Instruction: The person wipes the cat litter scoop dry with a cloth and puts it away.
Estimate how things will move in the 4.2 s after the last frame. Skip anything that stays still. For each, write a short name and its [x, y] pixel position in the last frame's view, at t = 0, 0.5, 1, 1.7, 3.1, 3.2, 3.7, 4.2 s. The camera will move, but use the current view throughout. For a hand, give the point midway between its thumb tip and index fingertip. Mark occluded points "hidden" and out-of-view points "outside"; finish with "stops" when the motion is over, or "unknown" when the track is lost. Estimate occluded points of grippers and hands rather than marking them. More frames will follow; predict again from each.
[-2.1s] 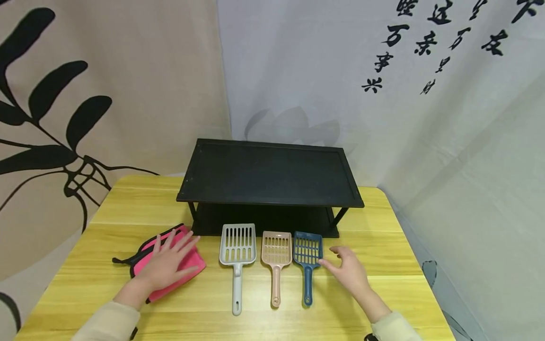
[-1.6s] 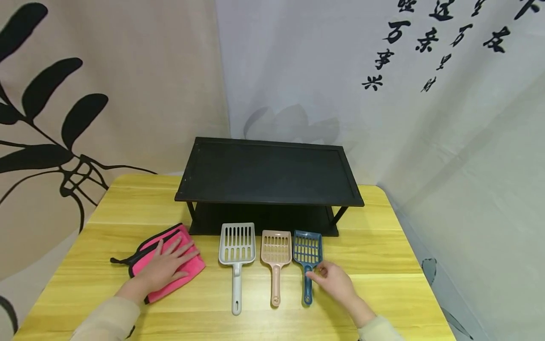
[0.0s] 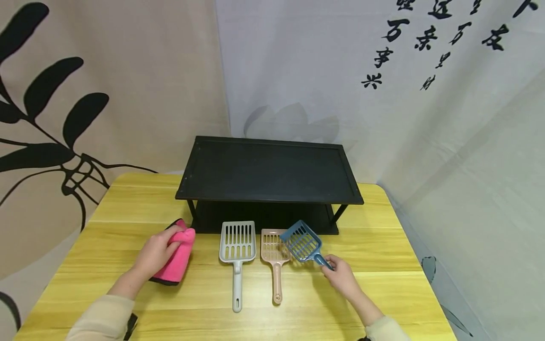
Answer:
pink cloth with black trim: [173, 253] [192, 249] [209, 246] [242, 250] [236, 246] [233, 243] [253, 248] [249, 243]
blue litter scoop: [306, 246] [300, 247] [293, 247] [277, 251] [273, 253] stops
left hand: [179, 237] [196, 232] [214, 230] [252, 237] [242, 229] [239, 226] [263, 236] [255, 229]
right hand: [315, 265] [311, 263] [306, 260] [287, 262] [285, 262] [287, 262] [279, 259] [279, 257]

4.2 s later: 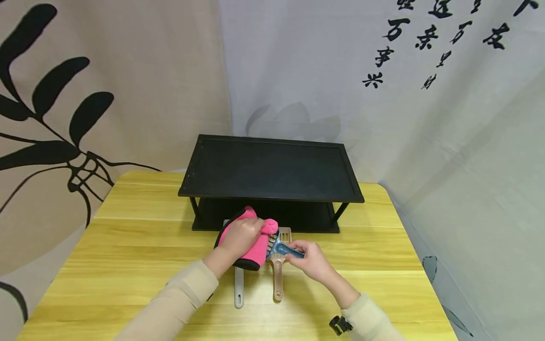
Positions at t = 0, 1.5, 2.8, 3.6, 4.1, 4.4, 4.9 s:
pink cloth with black trim: [250, 239] [250, 249] [237, 237] [248, 249] [242, 249] [238, 249] [245, 234]
blue litter scoop: [273, 246] [278, 243] [290, 243] [277, 259] [279, 259] [284, 257] [292, 253]
left hand: [257, 226] [259, 240] [238, 222] [263, 238] [255, 238] [251, 234] [249, 215]
right hand: [280, 254] [288, 254] [301, 256] [290, 261] [294, 262] [299, 261] [309, 257]

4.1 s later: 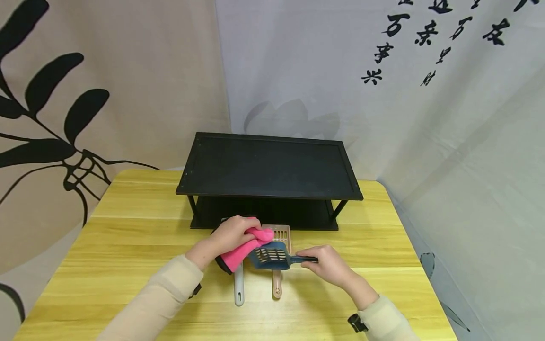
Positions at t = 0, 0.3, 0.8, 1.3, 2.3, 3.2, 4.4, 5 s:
pink cloth with black trim: [241, 247] [237, 247] [244, 232] [264, 236] [267, 244] [262, 247] [235, 233] [235, 232]
blue litter scoop: [278, 257] [283, 255] [291, 251] [286, 258] [290, 261] [305, 250] [327, 180] [329, 179]
left hand: [254, 236] [250, 233] [248, 213] [268, 225] [269, 231] [261, 228] [226, 213] [226, 211]
right hand: [293, 260] [298, 259] [308, 255] [303, 256] [308, 257] [324, 250] [341, 199] [347, 206]

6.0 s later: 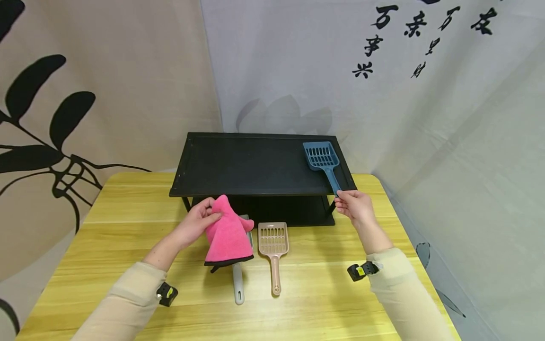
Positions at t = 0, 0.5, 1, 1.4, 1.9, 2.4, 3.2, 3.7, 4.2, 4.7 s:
pink cloth with black trim: [228, 232] [226, 231] [225, 227] [225, 228] [225, 228] [225, 228] [245, 229] [251, 240] [241, 232] [234, 229]
beige-pink litter scoop: [274, 249] [274, 249] [274, 249] [274, 249] [273, 248] [284, 243] [284, 244] [281, 238] stops
left hand: [216, 213] [213, 211] [211, 208] [212, 208] [211, 208] [212, 209] [249, 214] [271, 240] [260, 232] [247, 215]
right hand: [333, 193] [340, 190] [302, 233] [276, 260] [270, 265] [293, 250] [296, 250] [290, 246] [291, 242] [297, 247]

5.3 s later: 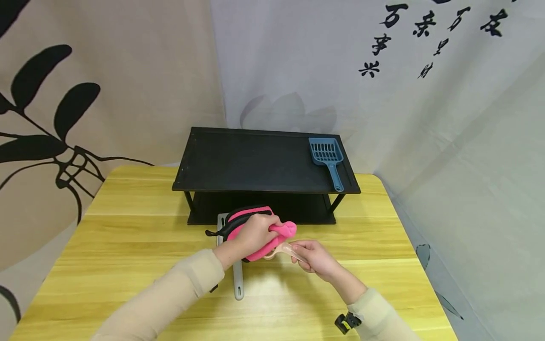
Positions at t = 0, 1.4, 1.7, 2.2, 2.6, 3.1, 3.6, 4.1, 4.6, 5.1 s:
pink cloth with black trim: [257, 234] [234, 226] [234, 226] [247, 231] [257, 240] [248, 235] [236, 225] [247, 223] [257, 224] [250, 228]
beige-pink litter scoop: [280, 248] [286, 238] [288, 237] [284, 235] [292, 241] [286, 236] [289, 231] [285, 238] stops
left hand: [276, 230] [241, 209] [241, 209] [254, 217] [272, 234] [259, 225] [242, 212] [253, 208] [274, 222] [265, 222]
right hand: [284, 248] [299, 254] [302, 250] [299, 249] [292, 250] [295, 248] [303, 246] [301, 244] stops

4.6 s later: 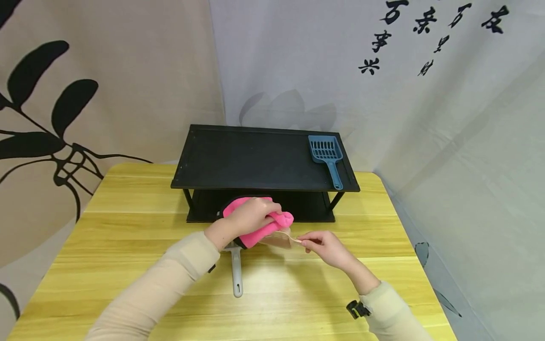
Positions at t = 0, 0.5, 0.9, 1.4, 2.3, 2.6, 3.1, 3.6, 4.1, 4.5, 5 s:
pink cloth with black trim: [256, 223] [249, 226] [242, 225] [256, 229] [260, 236] [257, 236] [247, 228] [227, 224] [219, 224] [219, 224] [215, 222]
beige-pink litter scoop: [280, 238] [282, 238] [285, 240] [282, 245] [283, 249] [286, 248] [303, 234] [302, 199] [293, 173] stops
left hand: [273, 220] [264, 220] [251, 212] [262, 215] [265, 226] [260, 224] [246, 212] [222, 204] [213, 205] [212, 204] [208, 203]
right hand: [294, 242] [296, 242] [303, 243] [301, 245] [302, 246] [305, 246] [321, 238] [322, 214] [304, 189] [301, 188] [308, 204]

